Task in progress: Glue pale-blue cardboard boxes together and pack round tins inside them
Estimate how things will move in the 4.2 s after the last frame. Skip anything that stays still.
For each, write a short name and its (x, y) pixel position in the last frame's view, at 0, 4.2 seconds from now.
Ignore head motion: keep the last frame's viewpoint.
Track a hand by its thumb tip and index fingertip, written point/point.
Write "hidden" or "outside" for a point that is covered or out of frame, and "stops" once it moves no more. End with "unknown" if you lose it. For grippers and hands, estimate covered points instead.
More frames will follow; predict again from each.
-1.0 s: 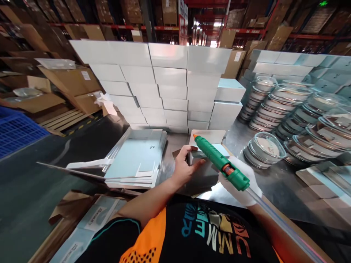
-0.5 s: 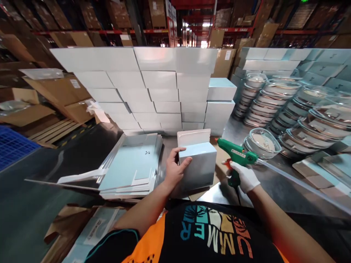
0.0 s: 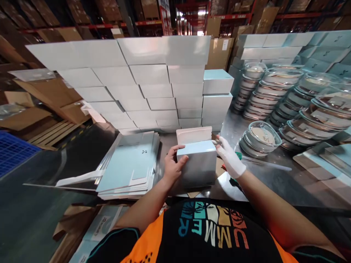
pale-blue cardboard box: (196, 161) (226, 69)
left hand: (188, 155)/(183, 147) (204, 167)/(186, 137)
right hand: (214, 146)/(212, 138) (244, 163)/(217, 143)

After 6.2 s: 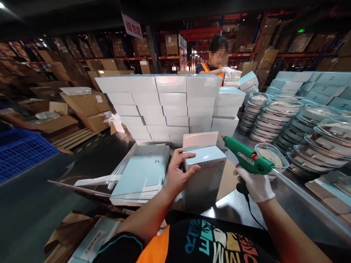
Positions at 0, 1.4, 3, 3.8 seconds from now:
green hot glue gun: (248, 158) (245, 191) stops
pale-blue cardboard box: (203, 172) (218, 178) (222, 161) (218, 183)
round tin with clear lid: (272, 155) (272, 155) (304, 162) (215, 173)
left hand: (199, 165)/(194, 156) (214, 188)/(221, 160) (207, 177)/(197, 156) (206, 203)/(202, 181)
right hand: (234, 163)/(235, 166) (229, 186)/(223, 171) (332, 162)/(329, 160) (241, 167)/(237, 149)

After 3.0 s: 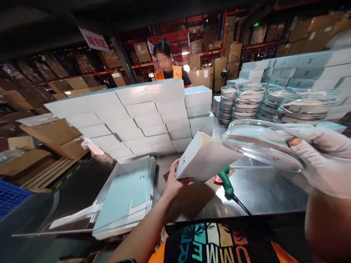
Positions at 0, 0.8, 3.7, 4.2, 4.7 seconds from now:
green hot glue gun: (225, 180) (225, 180) hidden (220, 165) (220, 165)
pale-blue cardboard box: (205, 159) (204, 180) (192, 179) (193, 182) (194, 184)
round tin with clear lid: (263, 145) (202, 171) hidden hidden hidden
left hand: (192, 179)/(180, 160) (197, 204)/(191, 183) (177, 169)/(176, 165) (179, 178)/(172, 169) (181, 183)/(185, 178)
right hand: (282, 139)/(282, 138) (211, 163)/(207, 146) unknown

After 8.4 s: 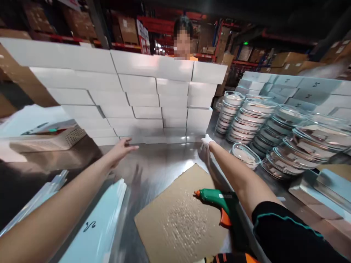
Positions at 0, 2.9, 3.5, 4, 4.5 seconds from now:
pale-blue cardboard box: hidden outside hidden outside (192, 229)
stack of pale-blue boxes: (137, 99) (136, 107) stops
left hand: (145, 151)/(137, 144) outside/(175, 222) outside unknown
right hand: (196, 139)/(199, 137) outside/(212, 198) unknown

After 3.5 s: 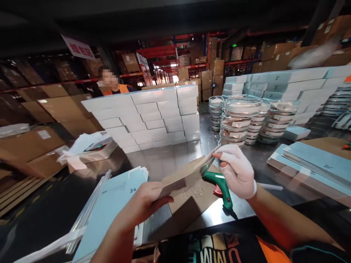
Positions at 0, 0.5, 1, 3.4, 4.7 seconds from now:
green hot glue gun: (219, 184) (219, 184) (219, 184) (219, 177) (213, 180)
pale-blue cardboard box: (184, 178) (179, 199) (182, 171) (182, 186) (183, 151)
left hand: (173, 196)/(172, 201) (165, 202)/(174, 196) (182, 184)/(161, 162) (167, 174)/(165, 166) (172, 175)/(160, 158)

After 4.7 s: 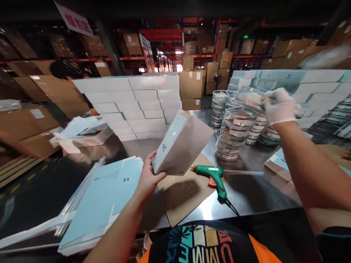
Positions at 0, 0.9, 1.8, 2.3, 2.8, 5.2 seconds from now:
pale-blue cardboard box: (181, 145) (193, 179) (184, 173) (187, 173) (188, 174) (158, 147)
round tin with clear lid: (252, 99) (186, 174) hidden hidden hidden hidden
left hand: (167, 169)/(156, 151) (184, 202)/(176, 179) (174, 178)/(172, 167) (182, 175)/(178, 166) (182, 176)/(177, 167) (113, 181)/(97, 181)
right hand: (263, 97)/(264, 96) (213, 169)/(212, 149) (216, 182)/(217, 177) unknown

